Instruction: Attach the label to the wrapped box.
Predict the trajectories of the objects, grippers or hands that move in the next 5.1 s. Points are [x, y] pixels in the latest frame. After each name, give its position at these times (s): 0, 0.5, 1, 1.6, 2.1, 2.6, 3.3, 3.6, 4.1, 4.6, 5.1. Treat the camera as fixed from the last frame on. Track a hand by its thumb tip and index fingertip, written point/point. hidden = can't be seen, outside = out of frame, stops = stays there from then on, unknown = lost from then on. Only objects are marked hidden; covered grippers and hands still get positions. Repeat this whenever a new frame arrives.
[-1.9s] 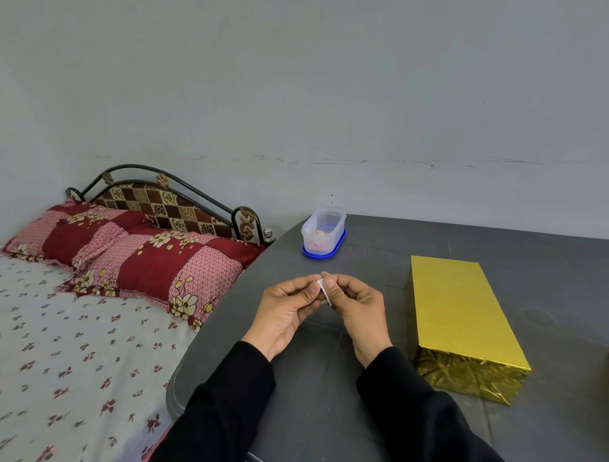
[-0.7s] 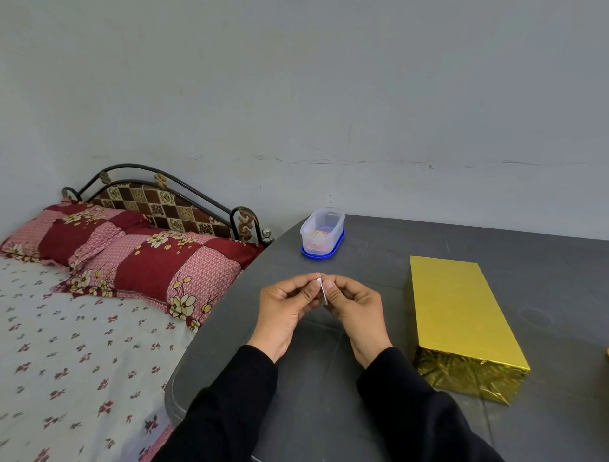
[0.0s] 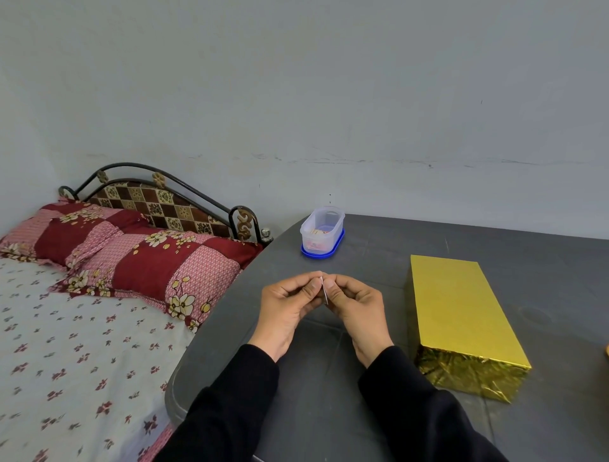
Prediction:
floral gift label: [324, 291] [300, 283] [276, 275] [345, 283] [478, 246] [492, 252] [462, 263] [460, 265] stops
white label backing paper: [325, 292] [329, 287] [333, 283] [330, 300] [339, 298] [349, 296] stops
clear plastic container: [323, 231] [323, 231] [323, 231] [323, 231] [323, 231] [323, 231] [323, 231] [323, 231] [323, 231] [323, 231] [336, 220]
left hand: [318, 285]/[321, 272] [318, 283]/[305, 271] [270, 278]/[262, 274] [327, 270]/[337, 267] [424, 247]/[418, 246] [443, 240]/[434, 239] [429, 255]/[418, 259] [420, 257]/[412, 257] [426, 245]/[415, 265] [424, 258]/[424, 272] [332, 223]/[338, 226]
right hand: [328, 284]/[322, 275] [325, 281]/[320, 279] [365, 280]/[357, 281] [347, 280]/[341, 277] [471, 244]/[463, 246] [489, 244]/[489, 245] [466, 261]/[491, 253] [478, 264]/[491, 255] [460, 253]/[469, 274] [452, 267]/[463, 279] [398, 238]/[385, 233]

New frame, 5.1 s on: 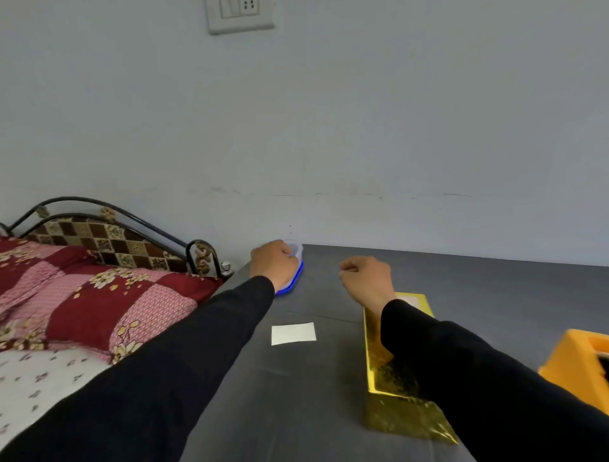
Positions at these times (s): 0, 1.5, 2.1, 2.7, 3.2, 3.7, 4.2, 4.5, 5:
clear plastic container: [293, 254] [272, 260] [326, 247] [339, 246] [329, 290] [305, 299] [287, 305] [279, 309] [286, 275]
blue container lid: [293, 280] [284, 251] [364, 249] [378, 246] [359, 250] [345, 267] [296, 278] [282, 267] [287, 251]
left hand: [287, 260]/[292, 263] [256, 224]/[261, 248] [319, 207]/[310, 234] [343, 202]/[325, 227] [349, 235]/[353, 245] [309, 222]/[306, 286] [281, 191]/[291, 239] [283, 243]/[285, 259] [268, 256]/[270, 263]
right hand: [350, 274]/[338, 269] [277, 249]/[285, 231] [364, 245]/[360, 227] [372, 242]/[375, 220] [387, 232]/[351, 261] [368, 208]/[340, 231] [312, 204]/[289, 240] [302, 221]/[285, 249] [292, 263]/[290, 262]

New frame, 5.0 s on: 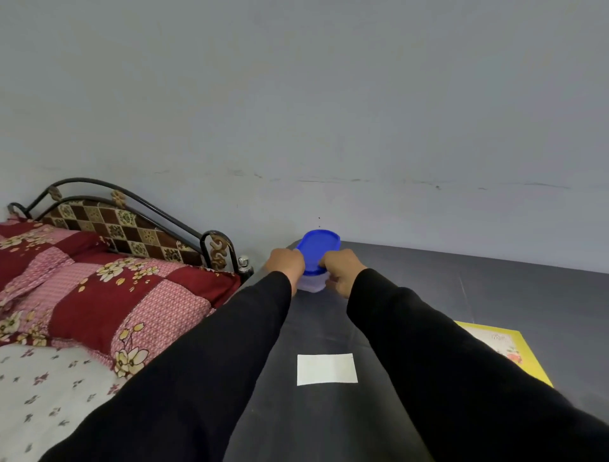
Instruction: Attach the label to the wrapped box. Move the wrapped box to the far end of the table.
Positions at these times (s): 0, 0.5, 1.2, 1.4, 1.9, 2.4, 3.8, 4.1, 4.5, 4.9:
gold wrapped box: [523, 360] [523, 360] [523, 360] [523, 360] [523, 360] [523, 360] [532, 375] [545, 306] [535, 303] [531, 296]
left hand: [293, 256]/[295, 264] [365, 252]/[376, 254] outside outside unknown
right hand: [324, 267]/[321, 265] [407, 272]/[400, 265] outside outside unknown

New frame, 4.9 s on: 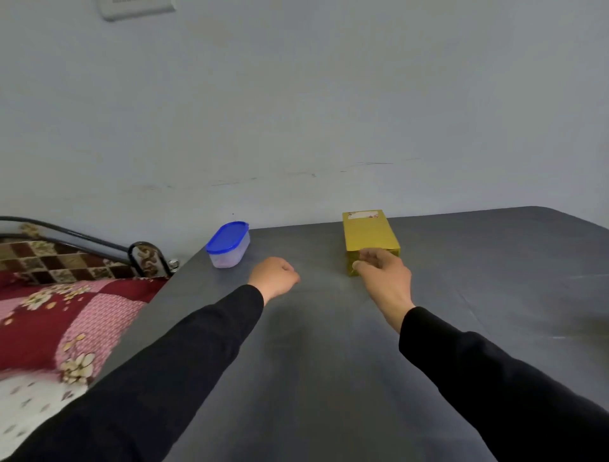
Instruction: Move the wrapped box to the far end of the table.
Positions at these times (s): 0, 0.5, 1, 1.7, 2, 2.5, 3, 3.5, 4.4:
white label backing paper: [244, 311] [253, 308] [320, 293] [409, 247] [420, 208] [519, 107] outside outside outside
left hand: [292, 279]/[293, 277] [243, 312]/[251, 311] [316, 304]/[313, 274] [401, 255]/[404, 249] [420, 204]/[418, 202] [521, 110]/[509, 105] outside outside outside
right hand: [359, 264]/[360, 253] [300, 310]/[296, 302] [331, 303]/[327, 295] [416, 241]/[411, 245] [423, 209]/[425, 207] [521, 135]/[517, 127] outside outside outside

